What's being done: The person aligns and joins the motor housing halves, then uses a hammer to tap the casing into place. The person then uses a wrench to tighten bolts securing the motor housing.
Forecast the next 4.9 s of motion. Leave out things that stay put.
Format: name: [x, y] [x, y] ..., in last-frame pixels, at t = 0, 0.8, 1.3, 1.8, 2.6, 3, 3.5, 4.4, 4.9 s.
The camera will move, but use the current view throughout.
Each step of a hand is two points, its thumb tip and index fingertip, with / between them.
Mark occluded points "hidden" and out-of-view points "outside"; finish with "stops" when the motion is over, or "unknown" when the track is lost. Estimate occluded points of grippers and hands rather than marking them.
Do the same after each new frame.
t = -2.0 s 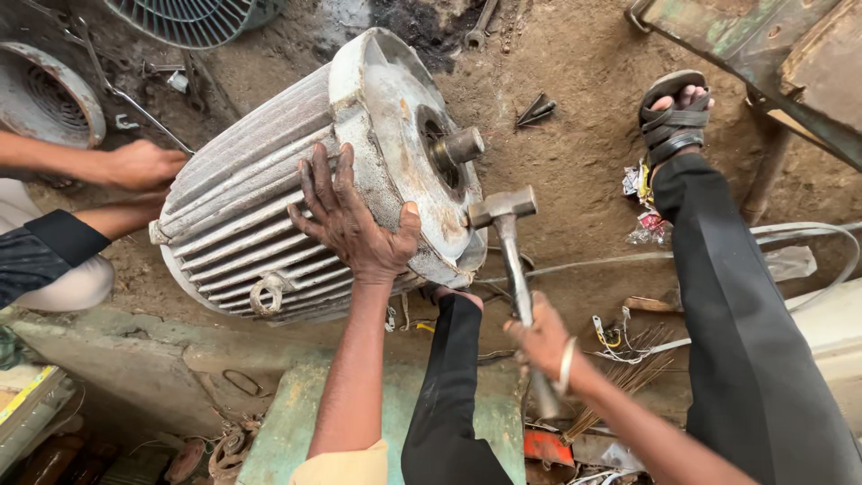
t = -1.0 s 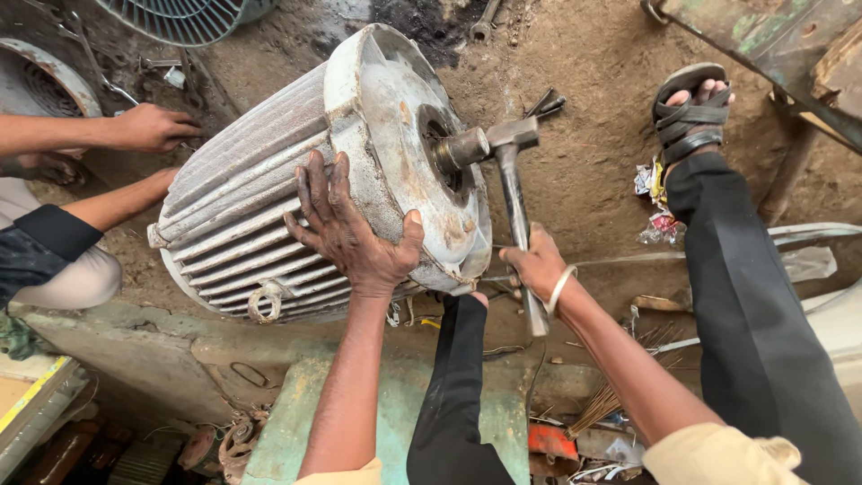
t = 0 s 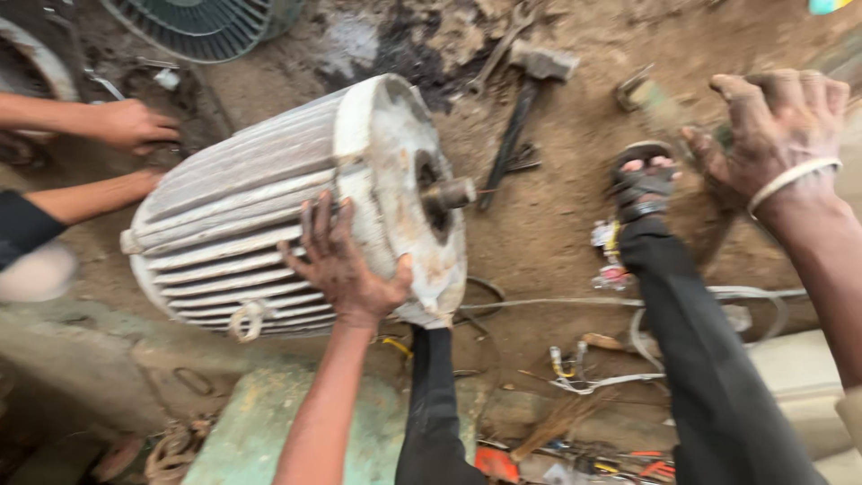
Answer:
left hand: [410, 250]/[345, 198] [412, 251]/[345, 200] [412, 246]/[351, 195] [380, 214]/[320, 170] [362, 236]/[294, 195] [356, 234]/[292, 190] [363, 248]/[282, 208] [348, 240]/[278, 218] [381, 250]/[301, 217]
right hand: [687, 143]/[723, 116] [712, 134]/[736, 119] [723, 117]/[736, 97] [671, 73]/[719, 25] [596, 70]/[628, 32] [599, 57]/[619, 29] [589, 49]/[610, 22] [578, 74]/[604, 40] [590, 61]/[602, 10]

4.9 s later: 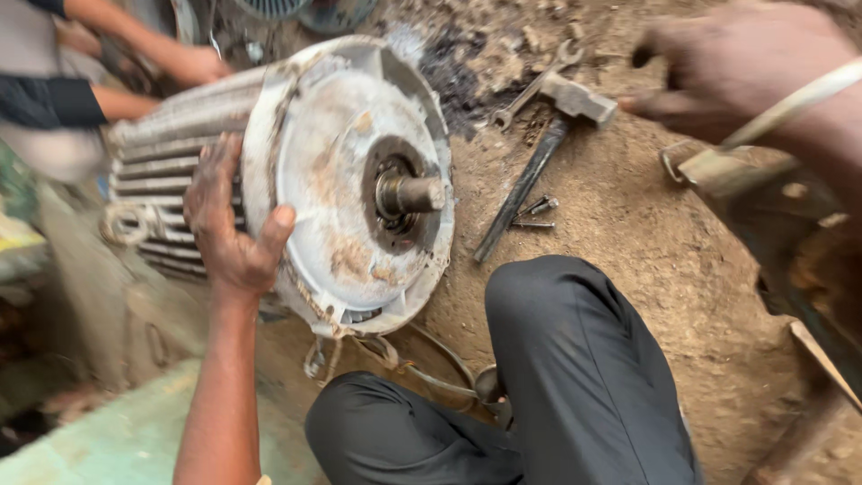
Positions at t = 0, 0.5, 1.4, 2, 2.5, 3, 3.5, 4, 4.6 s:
dark steel bolt: hidden hidden hidden [499, 139] [480, 160] [476, 168] [458, 155] [494, 98] [359, 58]
left hand: [295, 210]/[233, 141] [319, 187]/[247, 131] [331, 166]/[272, 114] [322, 172]/[268, 125] [319, 173]/[262, 128] [318, 177]/[258, 130] [316, 177]/[259, 130] [317, 174]/[261, 126] [319, 170]/[259, 122]
right hand: [634, 105]/[663, 56] [669, 143]/[670, 126] [557, 137]/[564, 125] [487, 165]/[477, 143] [464, 189]/[459, 156] [462, 199]/[457, 166] [471, 171]/[459, 145] [468, 105]/[472, 94] [359, 53]/[364, 42]

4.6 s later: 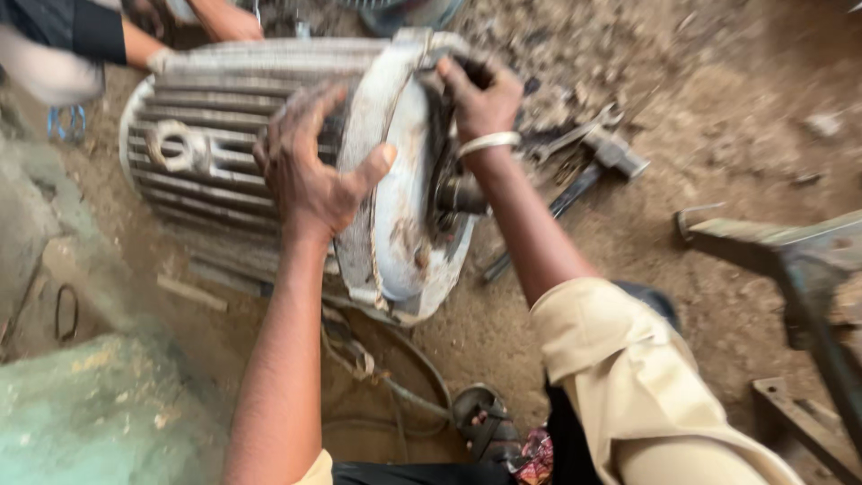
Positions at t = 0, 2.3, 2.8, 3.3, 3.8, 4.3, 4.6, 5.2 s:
left hand: [394, 151]/[342, 92] [350, 128]/[328, 117] [315, 109]/[304, 84] [325, 91]/[316, 69] [326, 95]/[313, 69] stops

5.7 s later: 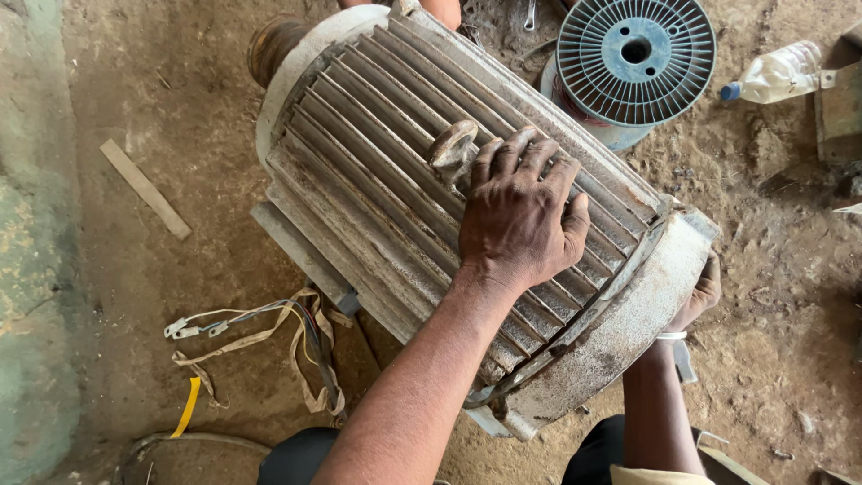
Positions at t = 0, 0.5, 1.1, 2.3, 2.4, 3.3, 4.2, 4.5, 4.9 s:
dark steel bolt: hidden hidden hidden hidden hidden [638, 226] [659, 218] [718, 243] [789, 364]
left hand: [578, 195]/[567, 158] [578, 195]/[566, 156] [576, 192]/[565, 155] [558, 183]/[547, 152] [554, 182]/[546, 151] [535, 174]/[528, 144] stops
right hand: [687, 247]/[687, 235] [707, 252]/[690, 226] [678, 243]/[680, 236] [651, 235]/[645, 234] [646, 232]/[637, 234] [633, 213]/[621, 220] [670, 226]/[649, 229] [740, 238]/[706, 245] [805, 380]/[772, 394]

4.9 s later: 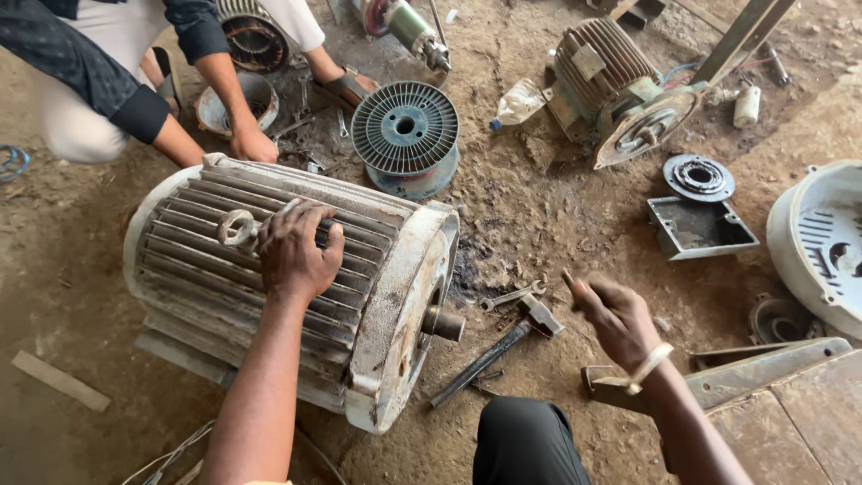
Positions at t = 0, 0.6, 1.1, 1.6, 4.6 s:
dark steel bolt: [570, 282] [555, 333] [552, 352] [556, 345] [540, 322]
left hand: [336, 227]/[329, 212] [308, 222]/[310, 215] [281, 221]/[286, 211] [284, 222]/[287, 212] [254, 237]/[259, 220]
right hand: [579, 286]/[577, 308] [557, 337]/[576, 340] [546, 361]/[549, 350] [564, 352]/[566, 332] [534, 334]/[530, 325]

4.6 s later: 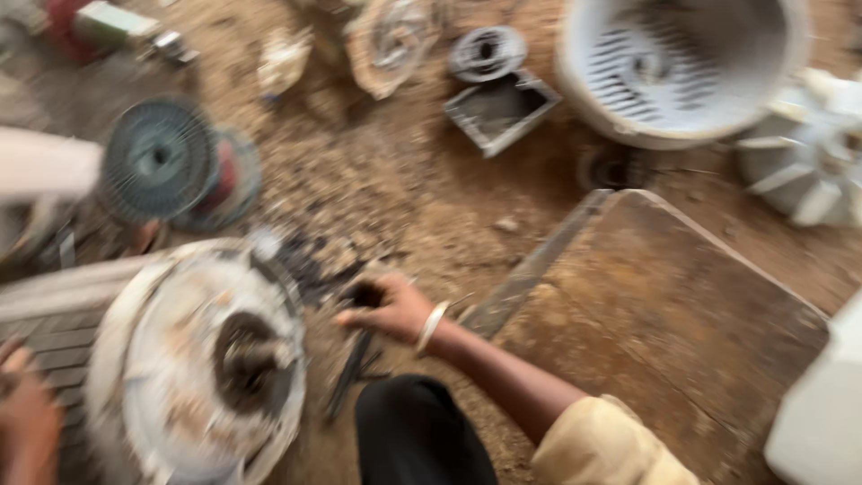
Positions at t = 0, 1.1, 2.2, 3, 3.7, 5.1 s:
dark steel bolt: [347, 302] [362, 292] [371, 292] [364, 301] [345, 400] hidden
left hand: [22, 374]/[18, 354] [32, 340]/[29, 330] [30, 339]/[26, 334] [16, 333]/[13, 327] [335, 419]/[351, 408] [217, 407]/[163, 357]
right hand: [341, 320]/[342, 308] [366, 301]/[360, 288] [374, 290]/[363, 281] [371, 306]/[367, 287] [372, 390]/[355, 374] outside

